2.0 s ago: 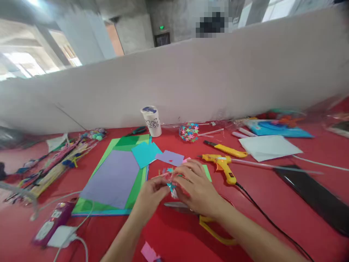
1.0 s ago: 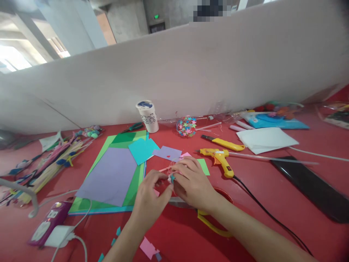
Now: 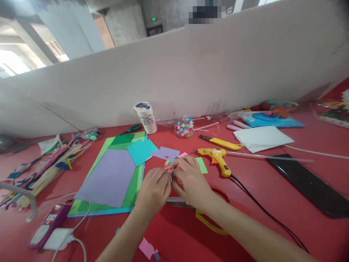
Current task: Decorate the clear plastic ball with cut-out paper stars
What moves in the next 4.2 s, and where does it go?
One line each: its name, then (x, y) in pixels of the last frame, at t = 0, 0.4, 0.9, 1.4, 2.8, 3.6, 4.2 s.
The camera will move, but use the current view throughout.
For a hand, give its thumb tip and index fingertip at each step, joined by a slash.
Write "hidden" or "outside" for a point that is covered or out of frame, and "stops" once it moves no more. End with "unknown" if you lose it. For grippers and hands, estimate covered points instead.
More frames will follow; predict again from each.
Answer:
clear plastic strip ball with paper stars: (170, 170) (173, 168) (173, 172) (178, 159) (193, 132) stops
left hand: (168, 178)/(173, 178) (168, 176)/(172, 181) (162, 180)/(164, 179) (179, 175)/(186, 182) (202, 146)/(197, 144) (197, 143)/(198, 144) (197, 143)/(202, 147)
right hand: (173, 176)/(172, 181) (176, 173)/(176, 179) (181, 169)/(180, 175) (191, 157)/(192, 162) (218, 133)/(211, 135) (212, 139)/(205, 140) (209, 139)/(205, 144)

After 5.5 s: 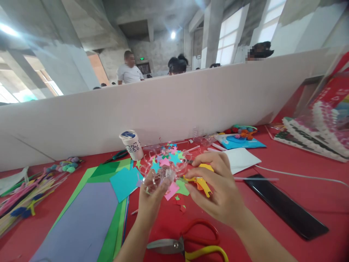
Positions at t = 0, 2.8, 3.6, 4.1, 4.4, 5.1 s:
clear plastic strip ball with paper stars: (162, 170) (160, 175) (171, 167) stops
left hand: (169, 179)/(163, 172) (170, 187)/(165, 181) (174, 181)/(178, 181) (178, 184)/(178, 182) (176, 182)/(184, 182) (178, 182)/(184, 183)
right hand: (191, 179)/(188, 180) (178, 185)/(178, 184) (191, 177)/(185, 177) (197, 175)/(195, 181) (194, 175)/(189, 175) (192, 173)/(190, 172)

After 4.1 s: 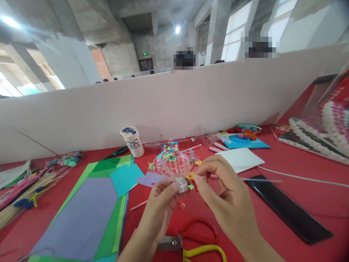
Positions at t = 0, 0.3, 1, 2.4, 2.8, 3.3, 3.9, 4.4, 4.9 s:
left hand: (179, 183)/(178, 181) (176, 180)/(185, 180) (179, 180)/(185, 181) (176, 179)/(180, 187) (176, 179)/(180, 183) (171, 175)/(179, 177) (175, 180)/(184, 180) (175, 184)/(181, 183) (173, 184)/(178, 181)
right hand: (199, 174)/(197, 181) (195, 174)/(190, 174) (194, 172)/(191, 171) (186, 174)/(185, 177) (187, 173)/(186, 179) (194, 174)/(190, 178) (192, 174)/(188, 176) (188, 177)/(188, 178) (189, 178)/(186, 177)

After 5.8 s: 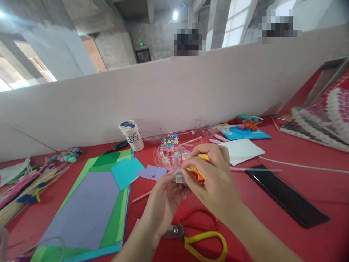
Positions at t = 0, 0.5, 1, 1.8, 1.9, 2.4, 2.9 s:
clear plastic strip ball with paper stars: (174, 159) (174, 159) (173, 159) (168, 162) (166, 163) (169, 160) (172, 158)
left hand: (175, 172)/(186, 172) (176, 173)/(185, 173) (178, 178)/(179, 176) (173, 182)/(170, 176) (174, 183)/(169, 180) (174, 176)/(172, 177) (176, 178)/(174, 174)
right hand: (188, 165)/(184, 169) (195, 163)/(192, 161) (192, 173)/(183, 171) (189, 173)/(178, 169) (192, 172)/(178, 169) (190, 174)/(185, 181) (188, 169)/(185, 175)

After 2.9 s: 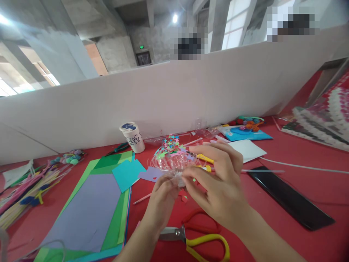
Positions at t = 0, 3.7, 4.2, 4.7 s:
clear plastic strip ball with paper stars: (173, 160) hidden (161, 168) (161, 163)
right hand: (189, 171)/(186, 177) (192, 169)/(193, 169) (185, 172)/(184, 167) (173, 176)/(173, 169)

